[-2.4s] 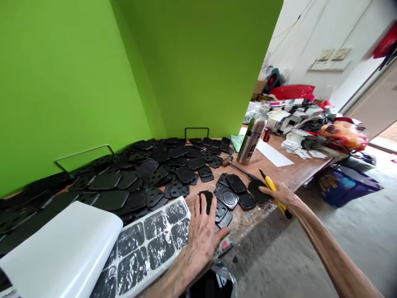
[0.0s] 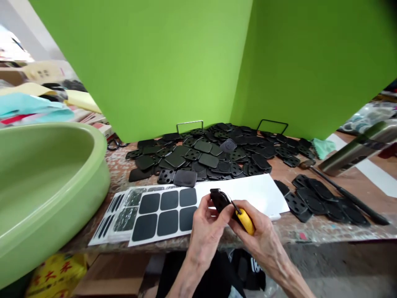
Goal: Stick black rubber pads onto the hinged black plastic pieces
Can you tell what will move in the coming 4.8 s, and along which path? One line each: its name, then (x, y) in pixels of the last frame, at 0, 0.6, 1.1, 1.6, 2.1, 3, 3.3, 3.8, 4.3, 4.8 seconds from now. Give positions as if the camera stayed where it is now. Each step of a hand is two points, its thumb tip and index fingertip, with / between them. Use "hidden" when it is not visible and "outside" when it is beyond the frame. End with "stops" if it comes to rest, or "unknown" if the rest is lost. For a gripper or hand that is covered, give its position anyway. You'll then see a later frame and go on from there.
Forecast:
yellow utility knife: (244, 219) (234, 196) (244, 200) stops
hinged black plastic piece: (222, 204) (194, 226) (190, 247) (188, 272) (195, 280) (193, 291) (185, 293) outside outside outside
left hand: (232, 206)/(224, 198) (186, 217)/(196, 208) (175, 235)/(198, 215) (177, 262)/(200, 237) (184, 279)/(192, 263) (170, 293)/(183, 285) (165, 286)/(176, 281) (157, 275)/(162, 284) (158, 269)/(164, 279) (167, 279)/(174, 283)
right hand: (230, 219)/(229, 209) (227, 201)/(228, 193) (200, 274)/(189, 247) (207, 294)/(190, 276) (223, 275)/(214, 267) (227, 270)/(218, 262) (218, 281)/(208, 269) outside outside outside

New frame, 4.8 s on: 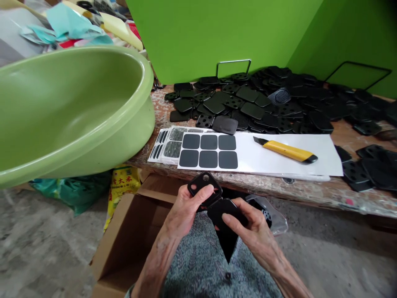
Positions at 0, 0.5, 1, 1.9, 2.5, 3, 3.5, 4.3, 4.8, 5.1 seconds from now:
hinged black plastic piece: (216, 202) (214, 200) (211, 199) (209, 201) (212, 201) (209, 205) (210, 220) (218, 221) (218, 218) (215, 218)
left hand: (213, 187)/(217, 192) (213, 187)/(216, 190) (210, 184)/(214, 187) (204, 184)/(210, 185) (197, 182)/(203, 177) (191, 188)/(199, 179) (196, 197)/(198, 203) (211, 242)/(209, 204) (211, 219)/(210, 205) (211, 220)/(208, 210)
right hand: (223, 214)/(223, 218) (220, 208)/(217, 213) (218, 209)/(220, 196) (214, 210)/(216, 203) (219, 213)/(214, 207) (223, 217)/(211, 209) (221, 226)/(220, 223) unknown

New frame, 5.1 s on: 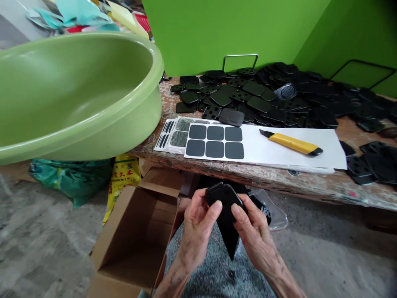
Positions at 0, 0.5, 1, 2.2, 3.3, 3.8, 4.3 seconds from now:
hinged black plastic piece: (223, 201) (218, 201) (208, 202) (223, 208) (219, 206) (215, 206) (227, 196)
left hand: (219, 203)/(216, 194) (216, 202)/(211, 195) (217, 200)/(211, 181) (226, 199)/(218, 181) (215, 198)/(218, 197) (211, 200)/(216, 198) (214, 191)/(221, 180)

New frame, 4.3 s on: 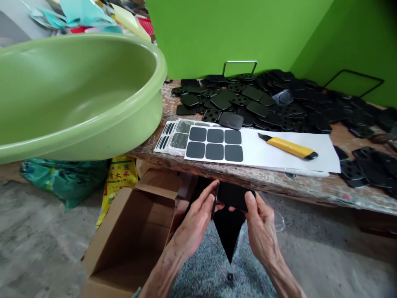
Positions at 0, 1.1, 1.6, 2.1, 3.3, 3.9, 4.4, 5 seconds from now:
hinged black plastic piece: (231, 196) outside (393, 169) (383, 156) outside stops
hinged black plastic piece: hidden hidden hidden hidden hidden (276, 104) (273, 114) (251, 135)
right hand: (247, 196)/(237, 197) outside outside (378, 156)/(367, 156) (249, 142)/(245, 129) (251, 124)/(243, 119) (267, 120)/(268, 110) (254, 154)/(250, 141)

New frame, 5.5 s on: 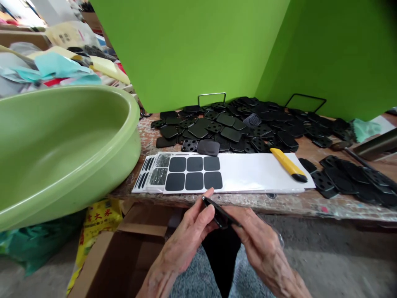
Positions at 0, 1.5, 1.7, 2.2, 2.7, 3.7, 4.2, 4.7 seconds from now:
hinged black plastic piece: (220, 213) (223, 231) (221, 233) (207, 170) (204, 130) (194, 145) stops
hinged black plastic piece: hidden hidden hidden (266, 141) (257, 140) (225, 210) (226, 221) (225, 234)
left hand: (212, 205)/(216, 191) (200, 237)/(212, 209) (194, 215)/(208, 211) (199, 167)/(197, 156) (196, 130)/(191, 125) (220, 205)/(219, 188) (211, 223)/(219, 233) (196, 227)/(209, 210)
right hand: (241, 221)/(227, 209) (247, 232)/(241, 230) (244, 235)/(237, 233) (261, 170)/(251, 173) (252, 143)/(256, 135) (243, 217)/(231, 205) (254, 211)/(248, 213) (253, 218)/(244, 217)

